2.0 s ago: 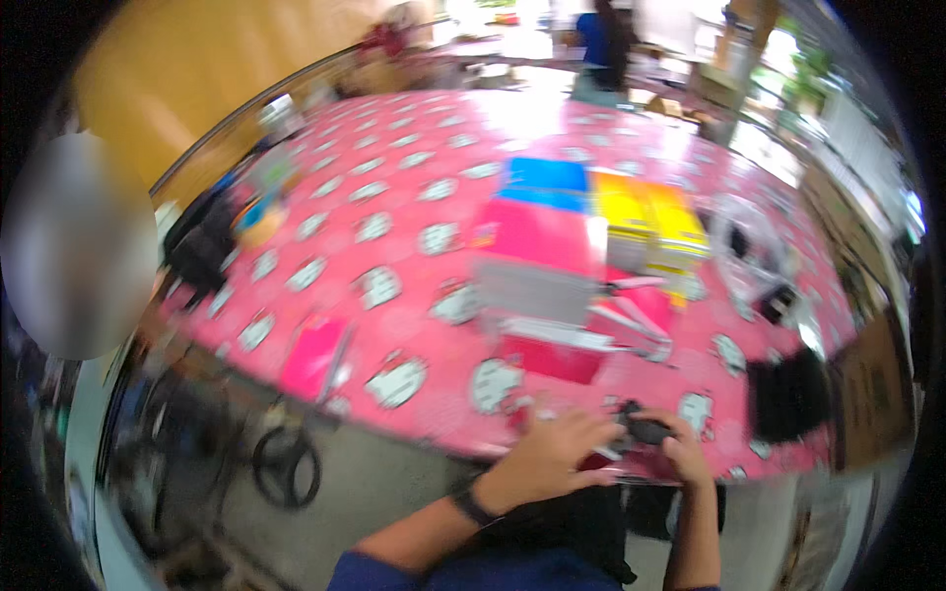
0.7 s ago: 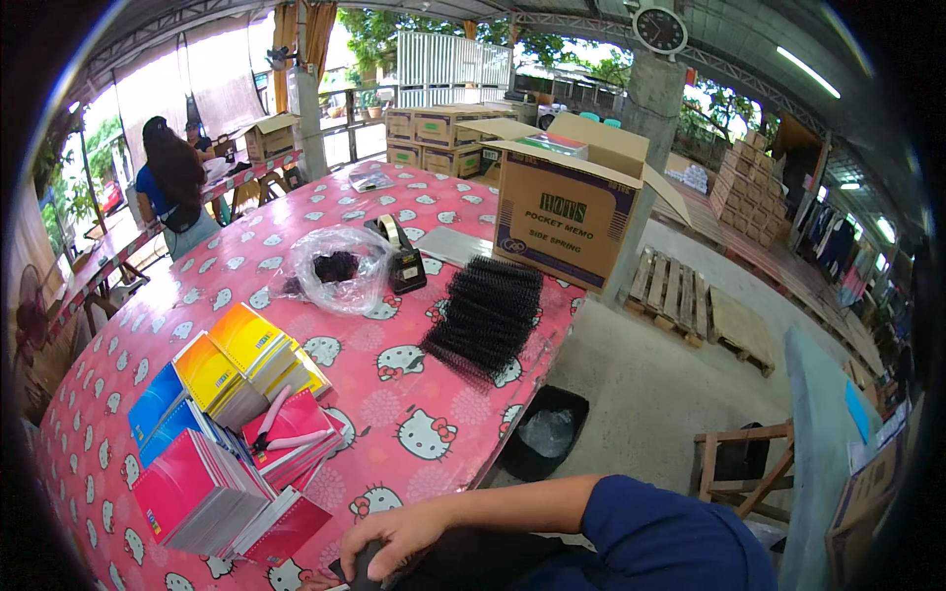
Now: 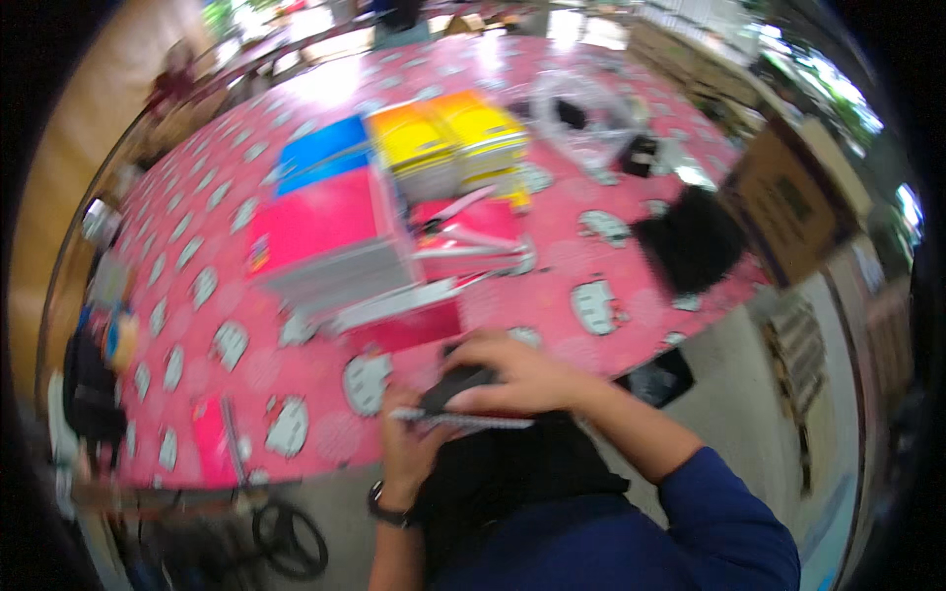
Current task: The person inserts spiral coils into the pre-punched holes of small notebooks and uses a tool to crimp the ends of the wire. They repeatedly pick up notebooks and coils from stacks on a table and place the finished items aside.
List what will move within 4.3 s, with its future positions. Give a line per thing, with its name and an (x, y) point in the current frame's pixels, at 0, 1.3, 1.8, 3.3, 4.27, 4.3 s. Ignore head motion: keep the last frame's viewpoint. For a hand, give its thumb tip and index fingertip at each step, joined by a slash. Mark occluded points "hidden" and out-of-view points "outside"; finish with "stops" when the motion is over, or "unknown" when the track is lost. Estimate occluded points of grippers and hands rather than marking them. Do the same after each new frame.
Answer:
black rubber pad: (455, 384) (543, 323) stops
pink pocket notebook: (464, 420) (466, 418) (450, 429) (214, 444) stops
pink pocket notebook: (404, 325) (404, 325) (404, 325) (404, 325) (447, 327) (443, 333)
black spiral coil: (467, 421) (471, 407) (466, 420) (231, 442) stops
left hand: (455, 420)/(421, 403) (472, 424)/(449, 404) (461, 435)/(437, 418) (197, 475)/(170, 480) (376, 354)/(379, 336) (374, 367)/(379, 350)
right hand: (463, 409)/(450, 371) (468, 432)/(464, 400) (455, 442)/(457, 416) (565, 332)/(564, 314) (582, 313)/(582, 300) (588, 307)/(588, 294)

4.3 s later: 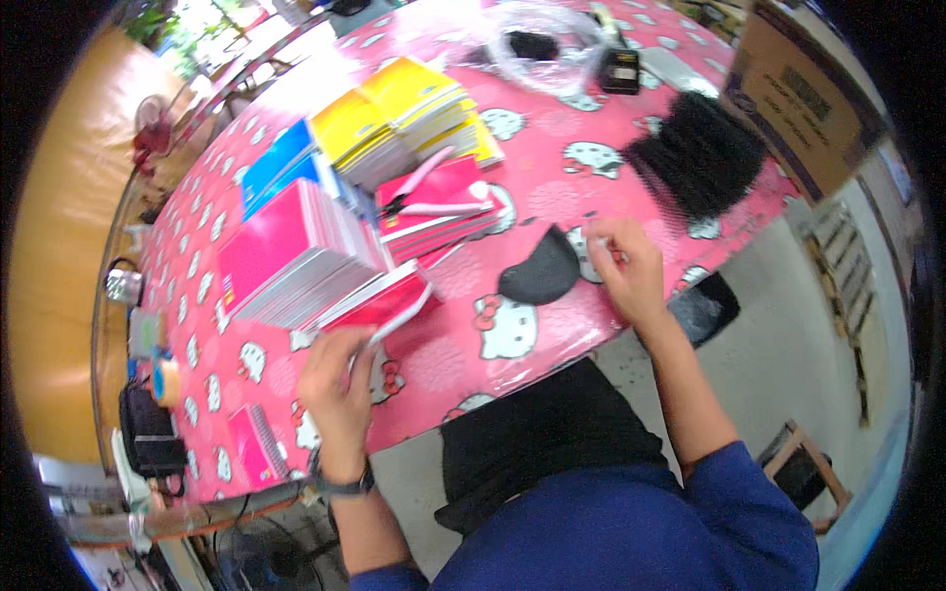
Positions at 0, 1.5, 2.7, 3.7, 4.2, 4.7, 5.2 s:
black rubber pad: (541, 270) (541, 270) (534, 275) (506, 333) (492, 337) (463, 359) (449, 368)
pink pocket notebook: (393, 318) hidden (462, 384) (469, 383) (464, 385) stops
black spiral coil: hidden (509, 340) (561, 366) (530, 383) (524, 387) (476, 385) (462, 383)
right hand: (595, 247)/(592, 233) (539, 341)/(512, 327) (531, 323)/(526, 259) (503, 356)/(508, 334) (496, 352)/(490, 329) (477, 360)/(462, 353) (466, 373)/(448, 357)

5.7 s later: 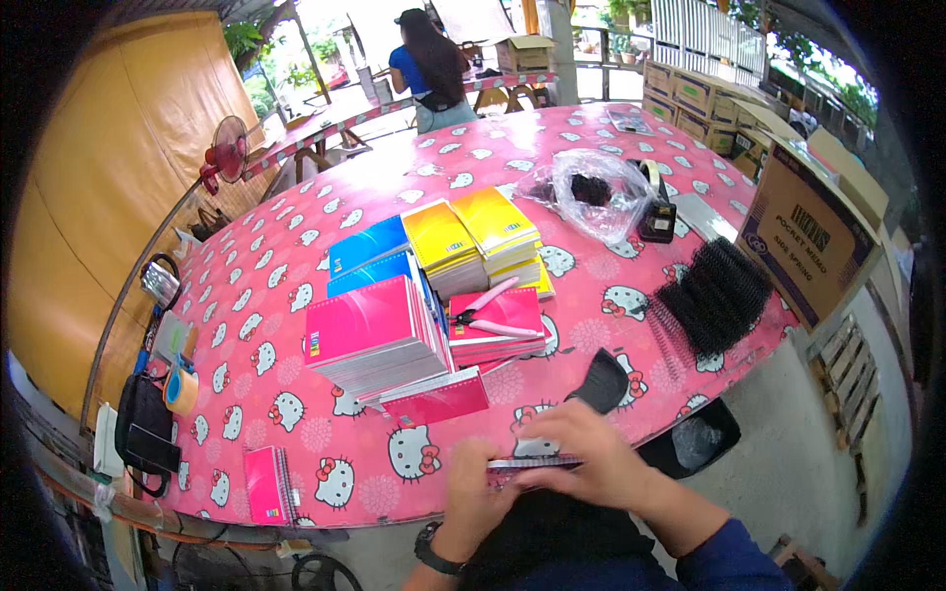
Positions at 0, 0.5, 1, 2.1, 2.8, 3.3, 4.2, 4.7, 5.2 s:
pink pocket notebook: (525, 465) (485, 485) (487, 494) (280, 489) (269, 477) stops
pink pocket notebook: (436, 400) (436, 400) (436, 400) (436, 400) (456, 387) (496, 446) (503, 463) (502, 473) (494, 466)
black spiral coil: (525, 462) (500, 474) (497, 489) (291, 492) (288, 477) stops
black spiral coil: hidden hidden hidden hidden hidden (656, 309) (553, 444) (556, 458) (581, 464)
left hand: (530, 470)/(501, 454) (501, 481)/(482, 473) (501, 492)/(482, 485) (281, 431)/(280, 429) (430, 391)/(428, 376) (477, 449)/(486, 430) (507, 468)/(504, 454) (526, 471)/(522, 449) (546, 482)/(537, 462)
right hand: (530, 471)/(528, 440) (498, 492)/(492, 465) (491, 503)/(495, 475) (542, 441)/(532, 422) (626, 406)/(622, 397) (653, 320)/(654, 312) (555, 455)/(535, 440) (557, 457)/(537, 423) (599, 419)/(597, 365)

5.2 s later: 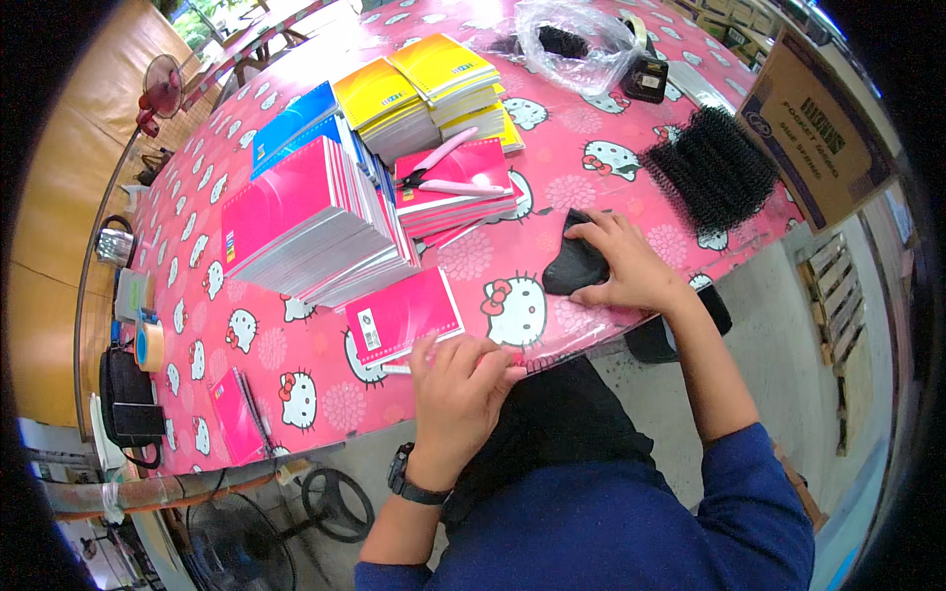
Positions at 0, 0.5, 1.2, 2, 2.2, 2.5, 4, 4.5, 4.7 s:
black rubber pad: (573, 259) (533, 333) (512, 333) (461, 332) (544, 268) (555, 258) stops
pink pocket notebook: (458, 363) (458, 382) (472, 370) (481, 367) (483, 364) (489, 359) (293, 488) (277, 501) (263, 493)
black spiral coil: (562, 355) (556, 375) (502, 372) (486, 367) (484, 361) (487, 348) (299, 474) (273, 495) (269, 448)
left hand: (522, 378)/(508, 355) (490, 384)/(468, 374) (473, 375)/(417, 342) (482, 374)/(434, 359) (487, 371)/(437, 354) (505, 350)/(461, 340) (313, 483)/(292, 482) (290, 497)/(272, 499) (271, 486)/(257, 492)
right hand: (579, 297)/(572, 233) (548, 356)/(521, 331) (535, 354)/(502, 324) (488, 383)/(463, 336) (551, 299)/(547, 252) (489, 379)/(466, 337) (292, 502)/(282, 477) (270, 509)/(261, 492) (260, 497)/(249, 487)

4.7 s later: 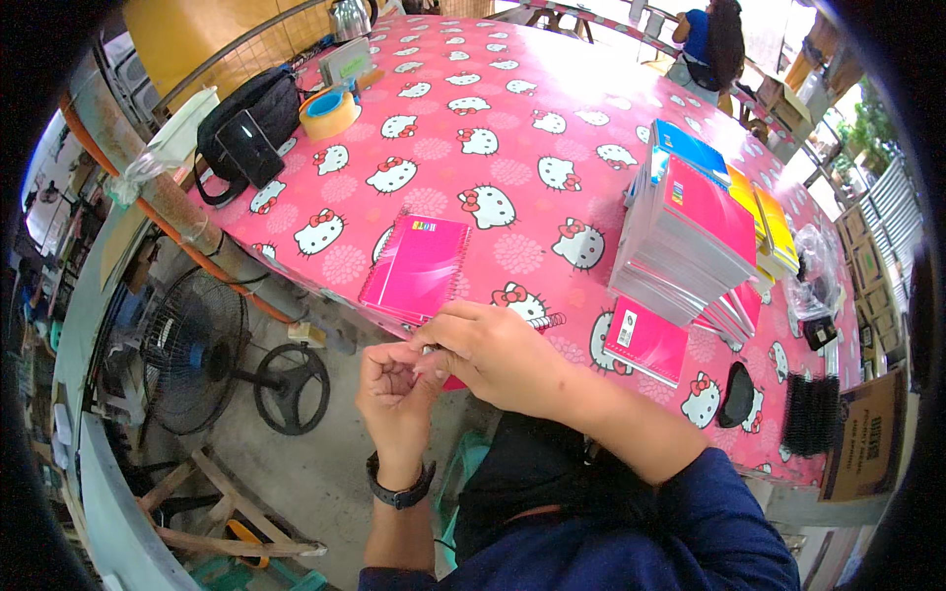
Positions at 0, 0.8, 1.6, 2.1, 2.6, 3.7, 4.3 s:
pink pocket notebook: (446, 369) (410, 279) (411, 265) stops
pink pocket notebook: (646, 341) (646, 341) (646, 341) (646, 341) (646, 340) (655, 365) (681, 379)
black spiral coil: (495, 335) (451, 294) (439, 281) (427, 290) (437, 281) stops
left hand: (442, 367)/(414, 356) (377, 298)/(344, 280) (367, 296)/(367, 277) (368, 295)/(361, 272) (358, 337)/(346, 280) (641, 371)/(634, 321) (669, 382)/(694, 372)
right hand: (429, 369)/(425, 347) (479, 249)/(468, 213) (456, 256)/(443, 223) (448, 257)/(434, 229) (638, 384)/(643, 357) (672, 366)/(670, 366) (774, 390)/(783, 389)

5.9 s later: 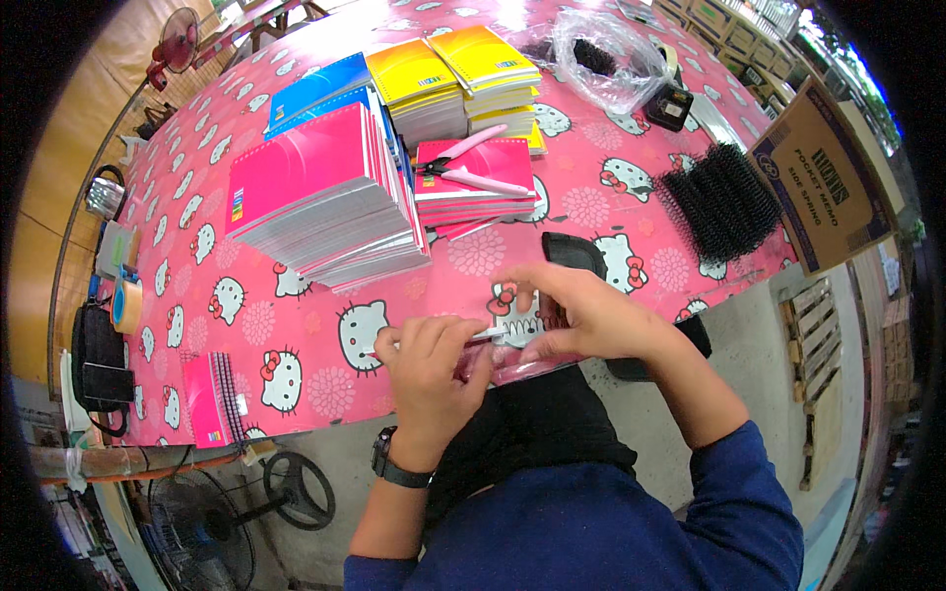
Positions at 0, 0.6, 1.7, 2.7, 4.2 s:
black rubber pad: (573, 257) (570, 279) (524, 341) (444, 321) (455, 281)
pink pocket notebook: (451, 341) (436, 346) (447, 353) (475, 357) (472, 317)
black spiral coil: (522, 328) (553, 359) (500, 357) (471, 358) (447, 319)
left hand: (485, 345)/(483, 324) (515, 366)/(495, 334) (463, 359)/(408, 327) (469, 370)/(425, 348) (455, 336)/(438, 324)
right hand: (522, 327)/(505, 297) (586, 324)/(557, 264) (544, 349)/(502, 327) (464, 343)/(450, 324) (475, 314)/(462, 307)

